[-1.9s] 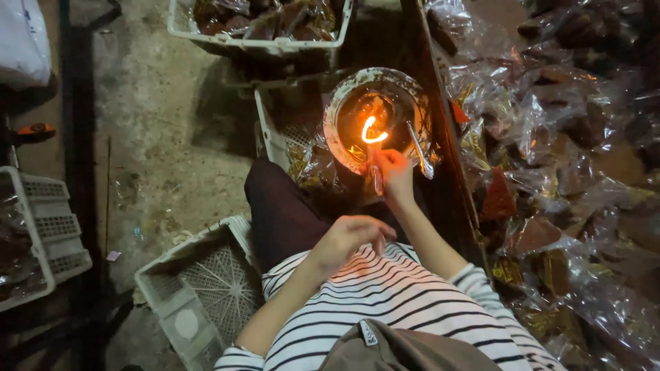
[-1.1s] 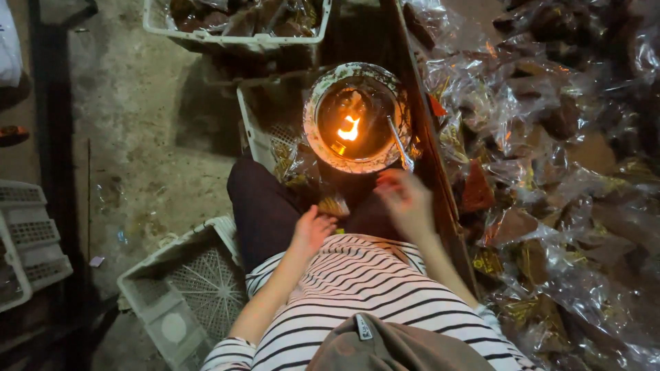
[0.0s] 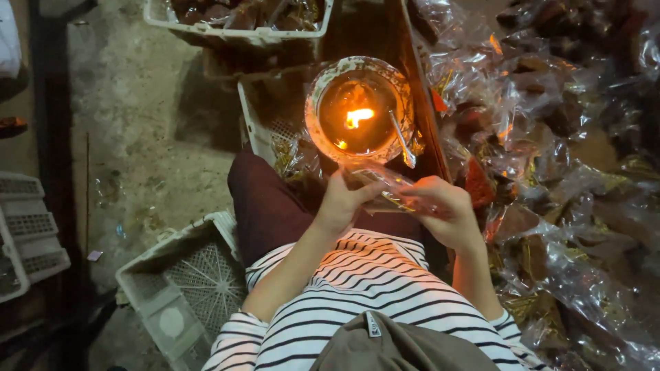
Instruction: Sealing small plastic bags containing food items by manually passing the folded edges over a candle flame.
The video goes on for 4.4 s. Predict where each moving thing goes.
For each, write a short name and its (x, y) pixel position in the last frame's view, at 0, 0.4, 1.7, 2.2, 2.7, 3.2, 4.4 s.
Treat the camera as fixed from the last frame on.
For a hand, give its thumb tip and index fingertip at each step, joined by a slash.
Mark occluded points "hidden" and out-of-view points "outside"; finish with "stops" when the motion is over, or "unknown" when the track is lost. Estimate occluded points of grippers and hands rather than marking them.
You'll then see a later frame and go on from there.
clear plastic bag with brown food wedge: (384, 190) (363, 211) (332, 169) (342, 165) (349, 160) (360, 166) (362, 208)
left hand: (387, 187)/(381, 165) (351, 169)/(359, 161) (310, 171)/(275, 137) (319, 180)/(303, 182) (342, 154)/(330, 173) (339, 171)/(338, 178) (372, 234)/(373, 236)
right hand: (403, 205)/(399, 190) (358, 213)/(352, 179) (377, 152)/(378, 172) (359, 177)/(372, 171) (364, 173)/(367, 144) (377, 169)/(379, 140) (360, 214)/(349, 188)

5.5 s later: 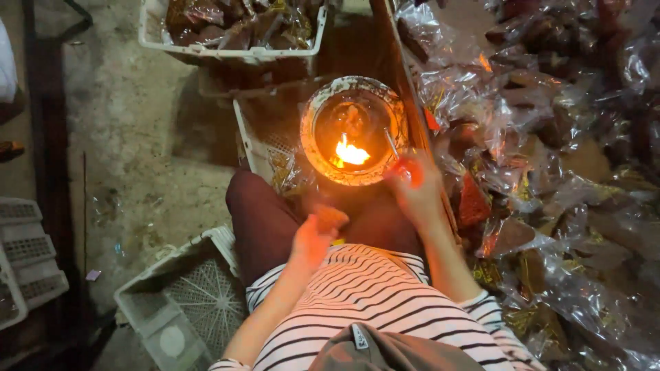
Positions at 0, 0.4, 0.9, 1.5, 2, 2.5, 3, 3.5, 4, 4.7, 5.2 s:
clear plastic bag with brown food wedge: hidden (491, 133) (375, 191) (373, 184) (334, 205) (333, 228) (339, 224) (336, 232) (355, 243) (377, 242) (367, 198)
left hand: (317, 209)/(331, 206) (293, 205)/(297, 194) (367, 190)/(357, 185) (295, 180)/(295, 182) (333, 197)/(312, 213) (339, 247)/(347, 212) (330, 218)/(324, 220) (338, 258)/(319, 201) (343, 258)/(338, 244) (358, 282)/(356, 254) (374, 250)/(377, 251)
right hand: (383, 172)/(398, 155) (525, 112)/(529, 124) (459, 154)/(466, 158) (394, 185)/(385, 168) (334, 241)/(337, 206) (347, 223)/(345, 213) (357, 232)/(365, 211) (393, 223)/(371, 222) (384, 251)/(398, 253) (402, 217)/(419, 229) (366, 230)/(360, 231)

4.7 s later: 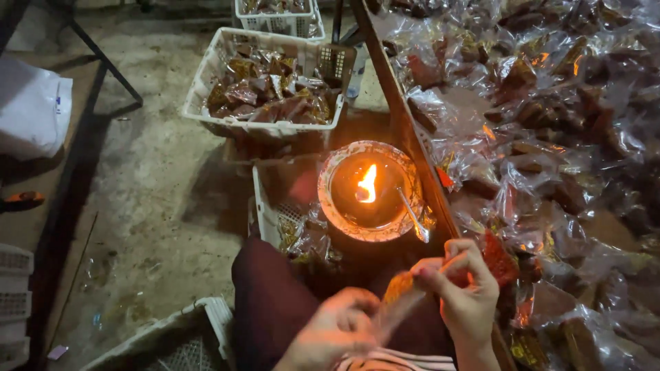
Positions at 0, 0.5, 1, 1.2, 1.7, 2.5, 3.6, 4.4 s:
clear plastic bag with brown food wedge: (398, 299) (383, 256) (373, 228) (372, 236) (362, 297) hidden hidden hidden
clear plastic bag with brown food wedge: hidden hidden hidden hidden hidden (462, 176) (472, 171) (397, 229)
left hand: (377, 348)/(374, 316) (394, 311)/(397, 314) (402, 338)/(407, 348) (356, 275)/(380, 272) (350, 295)/(348, 277) (294, 279)/(292, 269) (189, 179)/(170, 163) (393, 207)/(390, 200)
right hand: (425, 269)/(444, 284) (381, 296)/(375, 298) (365, 215)/(365, 225) (368, 228)/(373, 240) (368, 264)/(370, 258) (461, 196)/(475, 174) (494, 201)/(492, 160) (393, 257)/(385, 216)

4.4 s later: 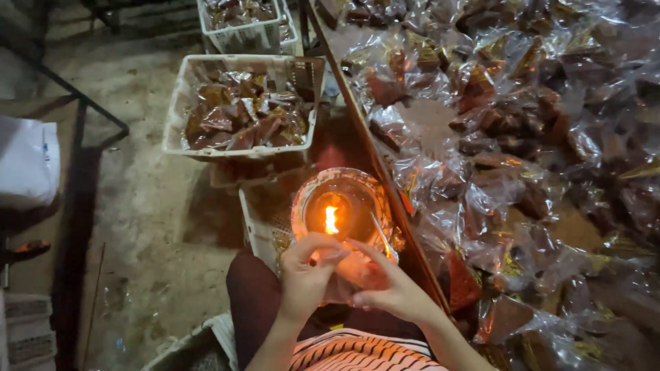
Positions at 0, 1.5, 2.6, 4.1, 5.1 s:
clear plastic bag with brown food wedge: (353, 272) (360, 252) (266, 330) (336, 252) (353, 283)
left hand: (345, 255)/(341, 249) (296, 307)/(270, 237) unknown
right hand: (352, 298)/(345, 255) (378, 273)/(376, 269) (303, 320)/(302, 303) (368, 240)/(377, 249) (359, 282)/(377, 289)

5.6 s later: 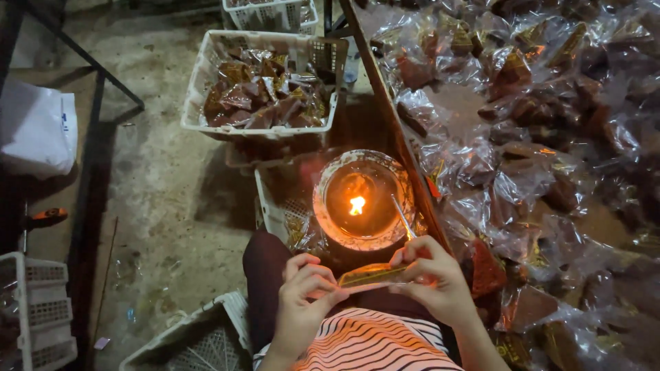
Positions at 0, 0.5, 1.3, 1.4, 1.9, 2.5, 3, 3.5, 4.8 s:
clear plastic bag with brown food wedge: (369, 277) (367, 305) (355, 251) (361, 259) (352, 292) hidden hidden hidden hidden
clear plastic bag with brown food wedge: hidden hidden hidden hidden (451, 167) (447, 159) (484, 170) (347, 271) (339, 285)
left hand: (350, 288)/(337, 295) (364, 336)/(369, 329) (363, 295)/(378, 303) (343, 272)/(366, 281) (338, 283)/(355, 290) (310, 278)/(318, 272) (334, 274)/(336, 261) (309, 245)/(309, 230) (324, 247)/(317, 253)
right hand: (388, 287)/(402, 284) (384, 289)/(357, 272) (352, 226)/(353, 233) (359, 236)/(358, 248) (369, 262)/(375, 256) (444, 177)/(430, 151) (493, 171)/(510, 170) (350, 287)/(354, 263) (356, 293)/(336, 274)

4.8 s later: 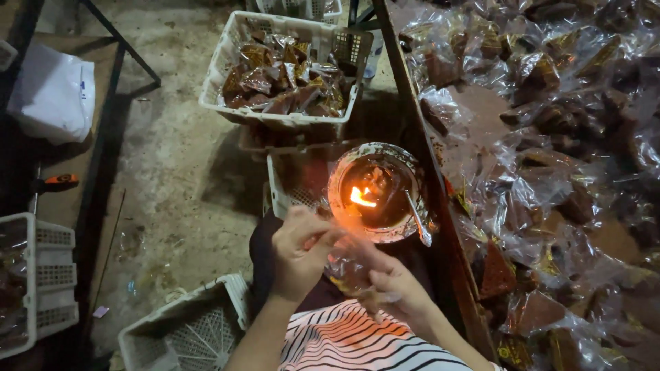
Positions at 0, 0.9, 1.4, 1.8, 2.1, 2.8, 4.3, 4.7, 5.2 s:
clear plastic bag with brown food wedge: (352, 270) (344, 251) (357, 247) (348, 242) (352, 264) (385, 228) (376, 258) (362, 251) (376, 248)
left hand: (345, 229)/(336, 234) (350, 251)/(328, 242) (351, 250)/(343, 239) (349, 250)/(340, 242) (340, 243)/(318, 251) (326, 235)/(298, 221) (365, 264)/(355, 262) (341, 233)/(312, 263) (379, 273)/(352, 249)
right hand: (369, 278)/(348, 259) (356, 273)/(357, 223) (374, 254)/(371, 221) (374, 261)/(371, 233) (379, 258)/(361, 257) (423, 233)/(423, 239) (400, 265)/(397, 258) (399, 252)/(400, 242) (395, 263)/(411, 265)

